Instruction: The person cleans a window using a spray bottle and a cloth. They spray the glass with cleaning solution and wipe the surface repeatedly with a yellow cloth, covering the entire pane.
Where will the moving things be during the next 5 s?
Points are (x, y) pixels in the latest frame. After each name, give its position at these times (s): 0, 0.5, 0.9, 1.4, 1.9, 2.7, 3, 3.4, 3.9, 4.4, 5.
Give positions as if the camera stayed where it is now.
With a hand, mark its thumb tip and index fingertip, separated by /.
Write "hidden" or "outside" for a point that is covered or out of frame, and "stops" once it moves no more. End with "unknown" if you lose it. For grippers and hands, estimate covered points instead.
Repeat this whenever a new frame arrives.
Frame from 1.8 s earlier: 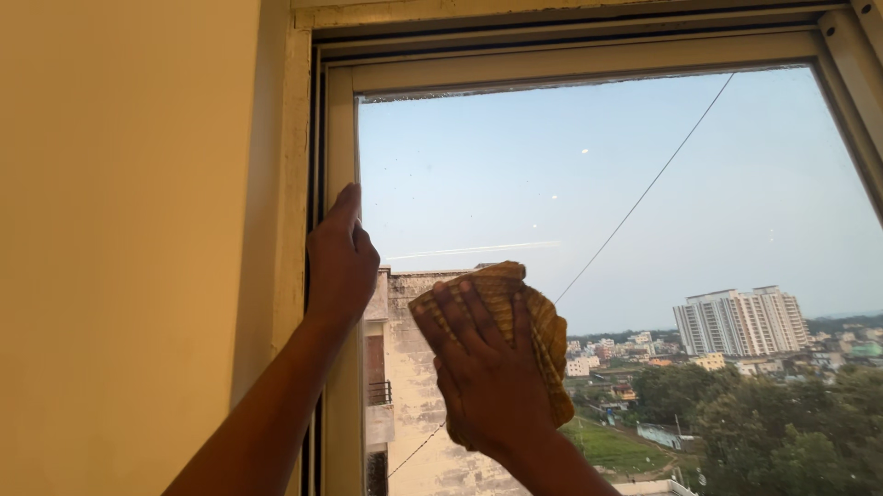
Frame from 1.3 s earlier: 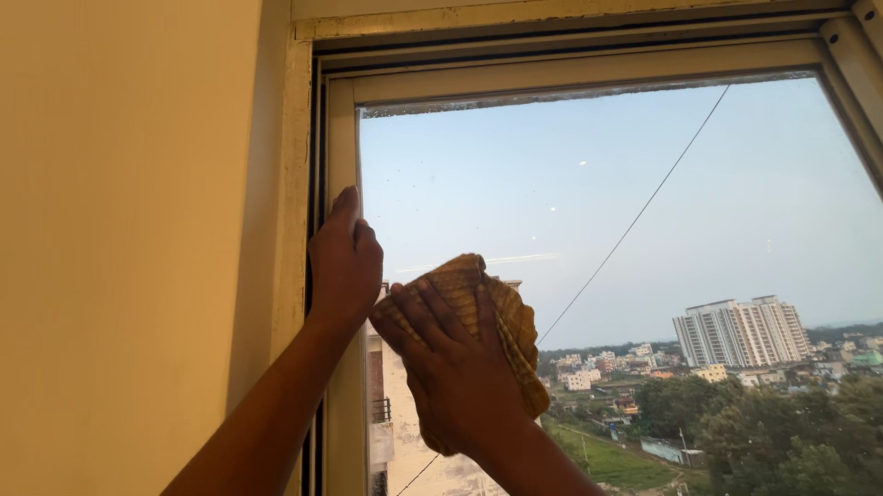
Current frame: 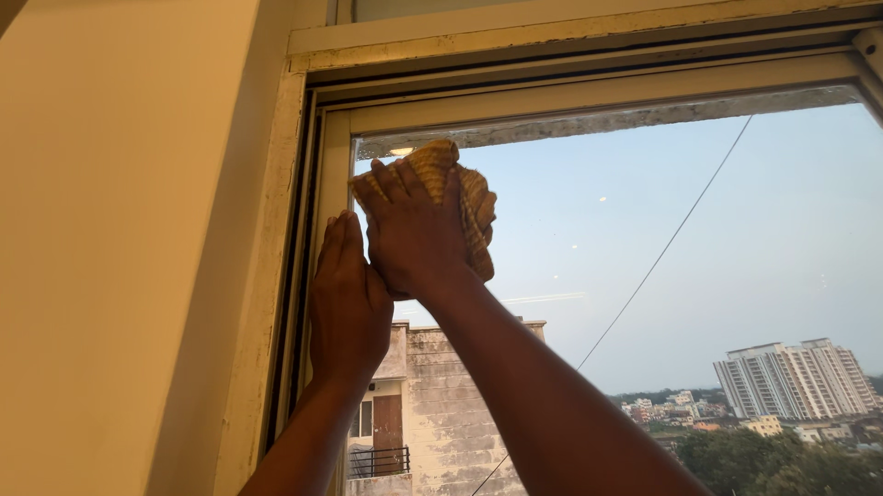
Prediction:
yellow striped cloth: (429, 215) (426, 183) (437, 176) (557, 166) (683, 173) (624, 164) (555, 183) (504, 219) (474, 318) (493, 372) (526, 475)
left hand: (357, 265)/(348, 214) (367, 267)/(358, 221) (394, 266)/(362, 221) (424, 281)/(406, 231) (421, 275)/(408, 236) (407, 264)/(399, 233) (400, 258)/(394, 229) (379, 247)/(374, 223) (392, 300)/(366, 268) (390, 383)/(371, 334) outside/(416, 416)
right hand: (372, 219)/(361, 179) (370, 178)/(363, 146) (381, 179)/(377, 146) (501, 167)/(493, 131) (622, 175)/(611, 133) (568, 155)/(549, 123) (506, 183)/(480, 155) (450, 223)/(427, 191) (402, 331)/(389, 286) (413, 398)/(384, 339) outside/(411, 441)

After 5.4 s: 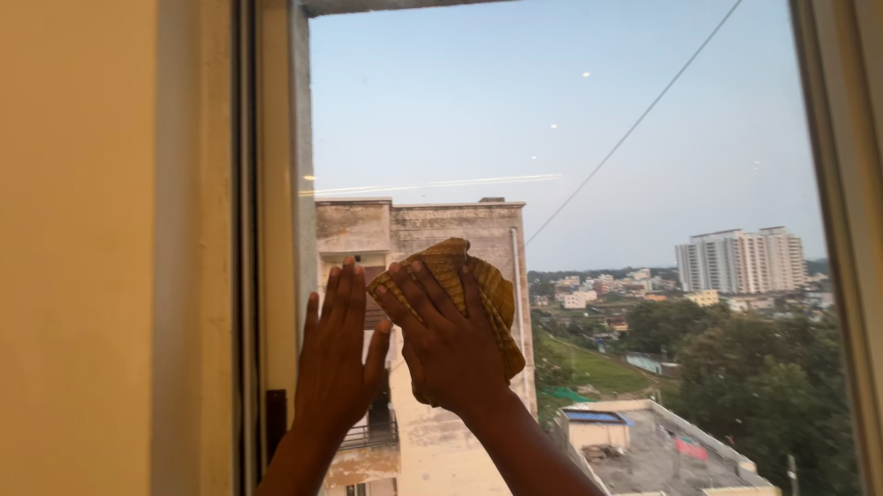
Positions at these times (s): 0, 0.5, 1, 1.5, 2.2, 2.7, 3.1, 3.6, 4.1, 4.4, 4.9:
yellow striped cloth: (451, 317) (537, 320) (594, 315) (639, 301) (533, 332) (684, 317) (790, 313) (786, 340) (659, 369) (551, 369) (450, 341)
left hand: (386, 323)/(355, 267) (437, 332)/(412, 277) (452, 331)/(432, 277) (453, 331)/(433, 279) (454, 329)/(429, 276) (551, 333)/(534, 278) (586, 325)/(570, 271) (592, 328)/(565, 274) (475, 349)/(452, 297) (377, 351)/(362, 300) (329, 337)/(318, 289)
right hand: (411, 337)/(381, 284) (499, 338)/(472, 289) (553, 325)/(529, 283) (592, 291)/(593, 248) (499, 353)/(470, 301) (650, 325)/(617, 288) (745, 316)/(723, 276) (738, 346)/(716, 303) (613, 379)/(592, 330) (506, 384)/(487, 328) (403, 352)/(388, 296)

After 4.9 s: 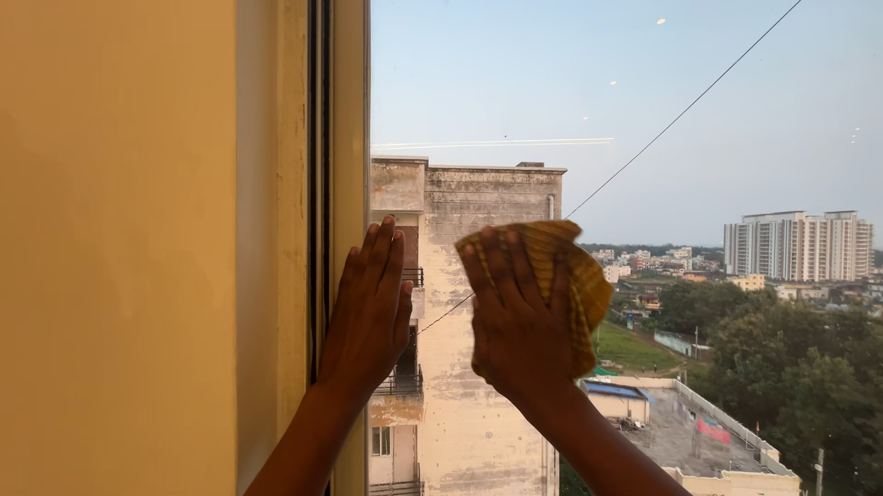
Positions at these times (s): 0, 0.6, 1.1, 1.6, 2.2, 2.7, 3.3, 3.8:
yellow striped cloth: (534, 295) (459, 294) (463, 360) (477, 421) (499, 312) (457, 428) (658, 422) (817, 409)
left hand: (406, 281)/(396, 231) (381, 285)/(386, 231) (398, 324)/(385, 278) (389, 354)/(383, 300) (381, 330)/(399, 279) (379, 352)/(392, 295) (529, 396)/(528, 337) (598, 390)/(586, 334)
right hand: (480, 303)/(471, 243) (406, 329)/(388, 281) (422, 397)/(395, 376) (452, 472)/(415, 461) (470, 330)/(419, 310) (417, 452)/(378, 423) (625, 446)/(580, 412) (767, 428)/(744, 390)

